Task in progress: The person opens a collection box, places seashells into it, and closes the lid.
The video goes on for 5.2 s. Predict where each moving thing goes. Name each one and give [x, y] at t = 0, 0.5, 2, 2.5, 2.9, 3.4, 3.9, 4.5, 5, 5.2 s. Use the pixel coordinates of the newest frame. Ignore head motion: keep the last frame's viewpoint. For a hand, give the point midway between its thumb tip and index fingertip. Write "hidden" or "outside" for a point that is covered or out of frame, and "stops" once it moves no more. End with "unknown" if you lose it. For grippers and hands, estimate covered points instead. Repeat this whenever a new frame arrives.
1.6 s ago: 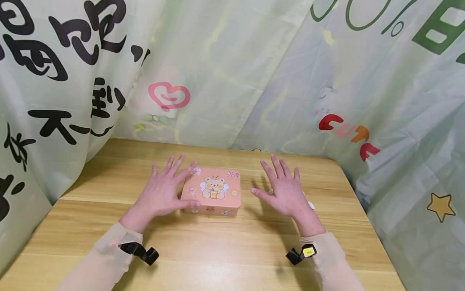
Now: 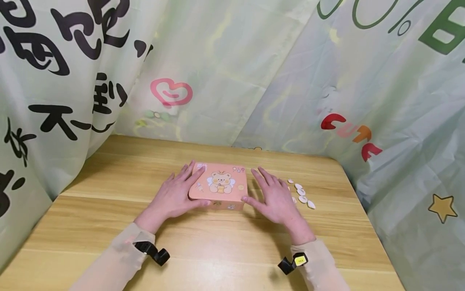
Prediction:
pink tin box with bear lid: [218, 186] [222, 184] [225, 182] stops
right hand: [253, 183] [250, 187] [231, 207] [232, 207] [231, 207] [230, 207] [229, 207] [229, 205] stops

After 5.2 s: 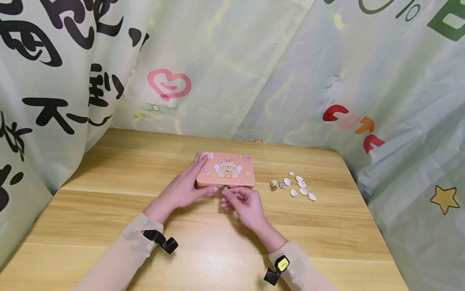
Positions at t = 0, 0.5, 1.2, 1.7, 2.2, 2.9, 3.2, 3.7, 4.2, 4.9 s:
left hand: [216, 172] [213, 168] [212, 163] [213, 160] [213, 153] [211, 149] [210, 151] [211, 148] [212, 144] [214, 141]
right hand: [230, 195] [231, 191] [233, 183] [236, 174] [258, 166] [258, 161] [257, 160] [255, 155] [254, 148] [251, 144]

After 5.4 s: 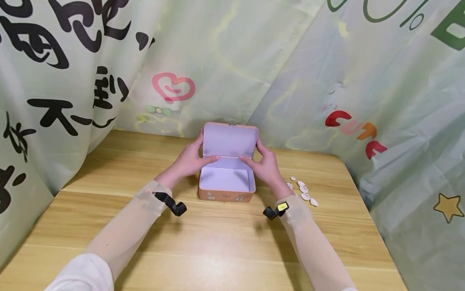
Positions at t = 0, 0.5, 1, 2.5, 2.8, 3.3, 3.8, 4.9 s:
left hand: [216, 141] [217, 141] [217, 140] [216, 146] [216, 147] [217, 148] [216, 147] [212, 165]

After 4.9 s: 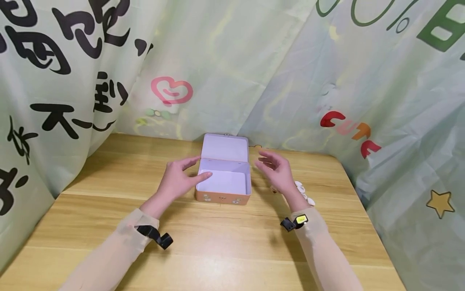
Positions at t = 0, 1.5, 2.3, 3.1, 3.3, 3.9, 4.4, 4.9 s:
brown and cream seashell: [274, 189] [274, 189] [274, 188] [272, 182] [270, 181] [258, 172] [245, 168] [231, 168]
left hand: [210, 166] [212, 183] stops
right hand: [264, 158] [283, 183] [278, 191] [276, 186] [273, 184] [262, 174] [247, 172] [235, 172]

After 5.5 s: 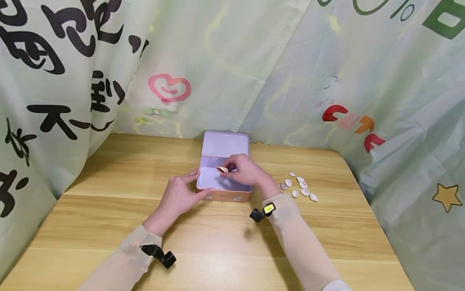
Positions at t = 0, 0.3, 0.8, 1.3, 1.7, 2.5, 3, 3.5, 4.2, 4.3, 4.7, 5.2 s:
brown and cream seashell: [222, 170] [220, 173] [215, 180] stops
small gray seashell: [284, 186] [284, 186] [284, 186] [284, 186] [284, 186] [284, 186] [284, 187] [283, 188] [281, 182] [279, 179] [267, 172] [250, 168]
right hand: [227, 175] [225, 178] [224, 176] [232, 172] [246, 169] [274, 172] [288, 182] [287, 190] [284, 183] [283, 180] [270, 172] [253, 169]

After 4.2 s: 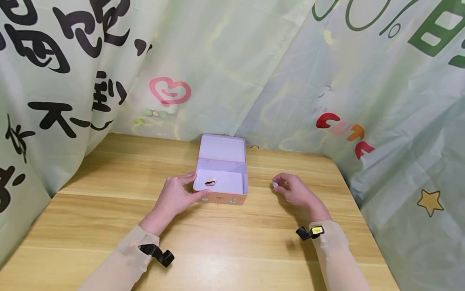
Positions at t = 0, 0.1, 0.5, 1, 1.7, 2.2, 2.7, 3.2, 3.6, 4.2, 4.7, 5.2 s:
small gray seashell: [275, 185] [274, 182] [262, 175] [246, 170] [230, 170] [224, 172] [221, 173] [232, 190] stops
right hand: [279, 186] [277, 183] [266, 175] [249, 171] [232, 172] [226, 174] [225, 174] [230, 171] [244, 171] [270, 171] [281, 171] [288, 175]

